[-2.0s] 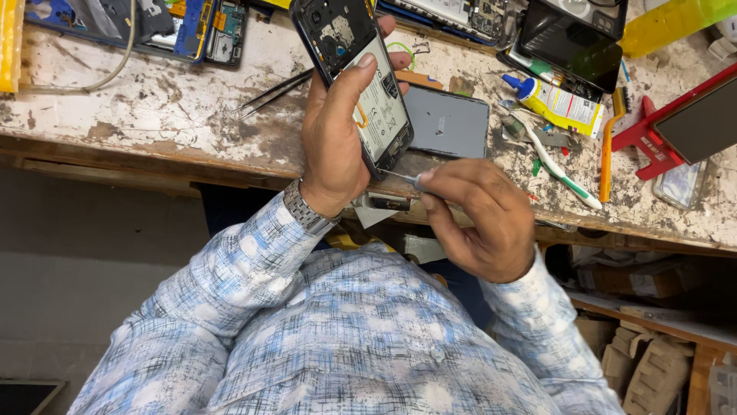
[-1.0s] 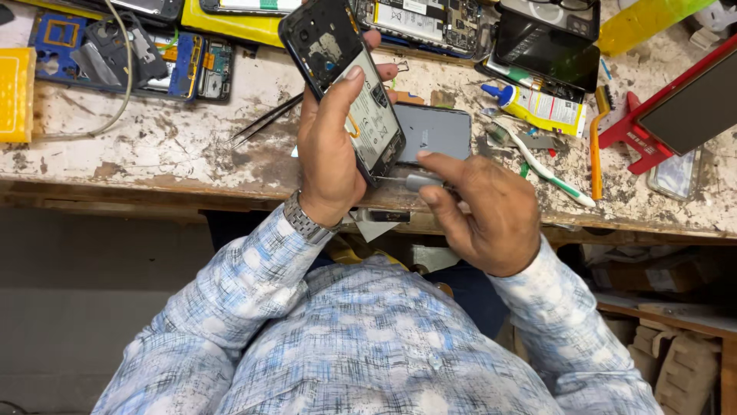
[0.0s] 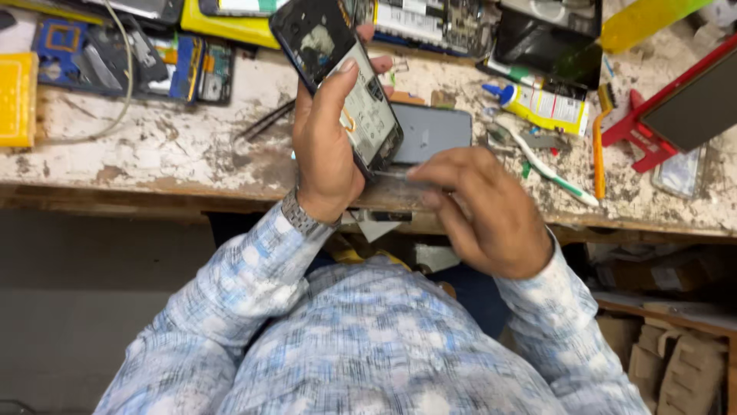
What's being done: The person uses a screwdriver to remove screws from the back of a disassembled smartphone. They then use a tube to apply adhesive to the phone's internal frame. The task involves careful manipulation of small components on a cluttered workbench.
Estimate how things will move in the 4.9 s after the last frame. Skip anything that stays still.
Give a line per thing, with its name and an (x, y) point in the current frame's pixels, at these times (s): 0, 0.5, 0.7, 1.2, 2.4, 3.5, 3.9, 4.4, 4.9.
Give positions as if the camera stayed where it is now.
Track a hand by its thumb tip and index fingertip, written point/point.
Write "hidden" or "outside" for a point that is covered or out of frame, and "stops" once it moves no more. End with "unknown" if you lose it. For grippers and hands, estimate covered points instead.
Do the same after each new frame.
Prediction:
opened black smartphone with exposed battery: (341, 83) (334, 77) (327, 77) (307, 71) (356, 122) (379, 163) (378, 163) (376, 170) (393, 179)
silver precision screwdriver: (417, 180) (417, 173) (412, 172) (409, 168) (461, 151) (448, 157) (454, 159) (493, 150) (476, 151)
left hand: (342, 70)/(352, 31) (335, 69)/(343, 22) (330, 68)/(335, 21) (305, 57)/(319, 20) (349, 103)/(301, 39) (389, 137)/(396, 136) (392, 141)/(400, 124) (382, 153)/(372, 106) (404, 163)/(393, 120)
right hand: (436, 194)/(422, 173) (421, 177)/(417, 152) (420, 178)/(414, 151) (411, 179)/(418, 159) (466, 158)/(479, 143) (453, 165)/(464, 151) (456, 165)/(467, 153) (498, 156)/(510, 148) (480, 156)/(490, 146)

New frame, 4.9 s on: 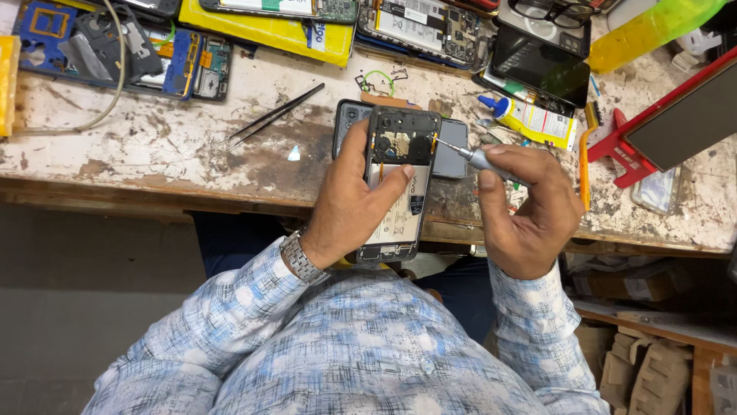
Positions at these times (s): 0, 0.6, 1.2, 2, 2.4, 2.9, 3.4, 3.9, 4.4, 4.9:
silver precision screwdriver: (481, 160) (473, 147) (468, 144) (469, 145) (468, 145) (468, 146) (459, 143) (469, 148) stops
right hand: (485, 166)/(495, 156) (479, 155)/(488, 141) (472, 153)/(481, 139) (473, 154)/(481, 141) (472, 155)/(481, 143) (475, 157)/(480, 146) (477, 161)/(462, 144) (474, 171)/(481, 137) (473, 171)/(488, 131) (474, 166)/(490, 130)

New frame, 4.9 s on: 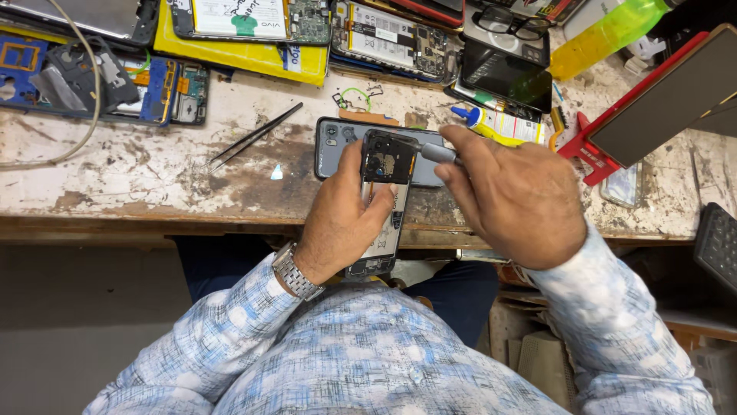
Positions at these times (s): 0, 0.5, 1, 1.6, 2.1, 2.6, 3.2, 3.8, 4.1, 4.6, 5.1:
opened black smartphone with exposed battery: (382, 202) (381, 201) (381, 203) (378, 203) (380, 204) (383, 205) (384, 205) (385, 207) (386, 208) (383, 203) (338, 186)
silver precision screwdriver: (439, 153) (439, 150) (474, 161) (463, 166) (454, 164) (464, 163) (465, 162) (468, 164) (462, 161) (468, 157) (451, 161)
left hand: (390, 185)/(379, 142) (390, 186)/(378, 143) (388, 189)/(378, 142) (387, 188)/(380, 142) (389, 189)/(382, 143) (393, 187)/(381, 142) (392, 188)/(380, 139) (393, 190)/(378, 140) (391, 191)/(380, 147) (392, 185)/(384, 142) (342, 166)/(280, 89)
right hand: (442, 173)/(455, 138) (439, 163)/(441, 135) (480, 169)/(484, 151) (467, 176)/(470, 158) (467, 182)/(460, 162) (468, 179)/(483, 151) (464, 180)/(481, 158) (471, 182)/(482, 152) (470, 173)/(500, 178) (463, 166)/(471, 150) (440, 160)/(448, 151)

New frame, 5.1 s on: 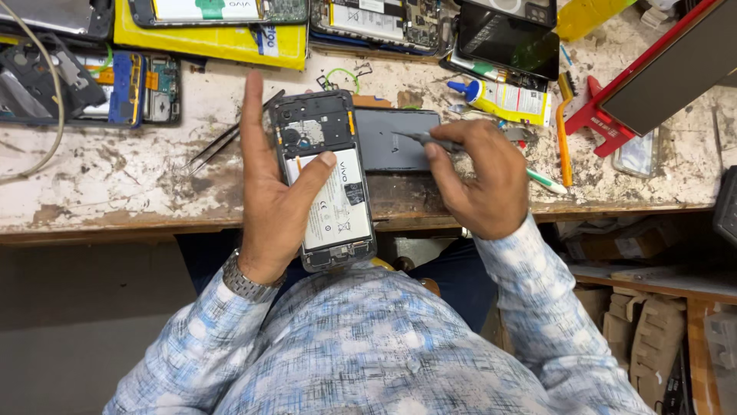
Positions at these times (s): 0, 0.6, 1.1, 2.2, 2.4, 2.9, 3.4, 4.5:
opened black smartphone with exposed battery: (324, 179) (331, 181) (329, 185) (332, 190) (339, 193) stops
silver precision screwdriver: (442, 144) (423, 149) (395, 159) (409, 154) (400, 152) (378, 151) (362, 149) (352, 149)
left hand: (327, 156)/(253, 77) (344, 162)/(346, 140) (336, 155)/(342, 147) (334, 170)/(287, 88) (338, 177)/(281, 90) (344, 175)/(282, 89) (347, 180)/(292, 96) (350, 182)/(294, 97)
right hand: (431, 143)/(438, 133) (423, 152)/(433, 139) (398, 165)/(408, 148) (410, 162)/(417, 149) (404, 161)/(410, 150) (385, 162)/(388, 147) (372, 164)/(364, 148) (378, 169)/(357, 153)

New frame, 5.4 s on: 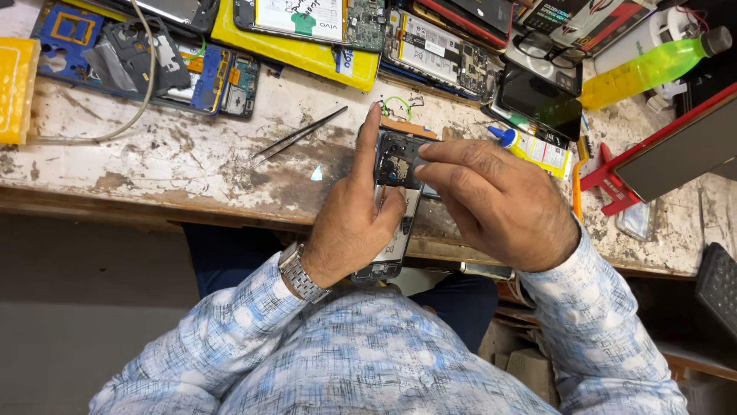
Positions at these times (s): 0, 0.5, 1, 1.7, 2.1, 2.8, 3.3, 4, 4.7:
opened black smartphone with exposed battery: (389, 205) (390, 203) (394, 204) (394, 205) (395, 206) (390, 205) (392, 208) (396, 187) (364, 143)
silver precision screwdriver: (419, 167) (421, 164) (430, 170) (433, 159) (421, 160) (424, 155) (427, 151) (475, 236) (506, 181)
left hand: (395, 195)/(364, 106) (393, 194)/(363, 107) (397, 194)/(366, 107) (398, 195)/(368, 109) (400, 196)/(370, 106) (396, 195)/(365, 107) (393, 194)/(368, 105) (398, 166)/(383, 115) (372, 161)/(316, 77)
right hand: (441, 190)/(425, 171) (425, 186)/(428, 156) (430, 197)/(443, 168) (435, 172)/(466, 166) (429, 188)/(420, 161) (437, 189)/(423, 161) (423, 170)/(425, 140) (472, 243)/(505, 242) (502, 180)/(527, 170)

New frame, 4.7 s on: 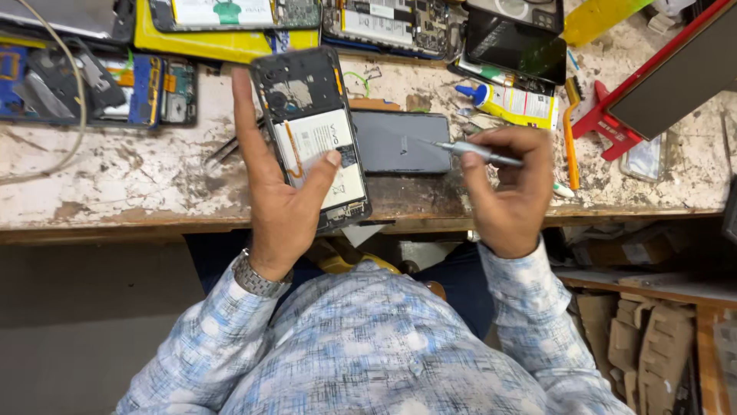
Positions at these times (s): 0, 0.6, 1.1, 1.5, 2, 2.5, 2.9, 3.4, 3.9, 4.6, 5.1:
opened black smartphone with exposed battery: (310, 138) (316, 143) (325, 155) (327, 153) (326, 153) (328, 153) (327, 152) (331, 153) (316, 142) (310, 139) (331, 155)
silver precision screwdriver: (472, 151) (451, 152) (408, 152) (407, 158) (407, 160) (403, 168) (419, 163) (456, 145) (457, 170) (436, 196) (442, 155)
left hand: (326, 154)/(242, 80) (337, 156)/(341, 143) (347, 159)/(351, 140) (342, 156)/(351, 150) (343, 157)/(353, 152) (345, 158)/(354, 153) (344, 156)/(356, 147) (339, 157)/(350, 156) (320, 150)/(336, 151) (320, 150)/(335, 149) (337, 166)/(347, 166)
right hand: (468, 151)/(491, 137) (448, 155)/(466, 140) (409, 154)/(434, 140) (404, 163)/(432, 149) (405, 168)/(430, 153) (403, 178)/(433, 153) (421, 173)/(448, 162) (452, 153)/(486, 148) (452, 176)/(488, 173) (435, 204)/(463, 201) (444, 166)/(471, 158)

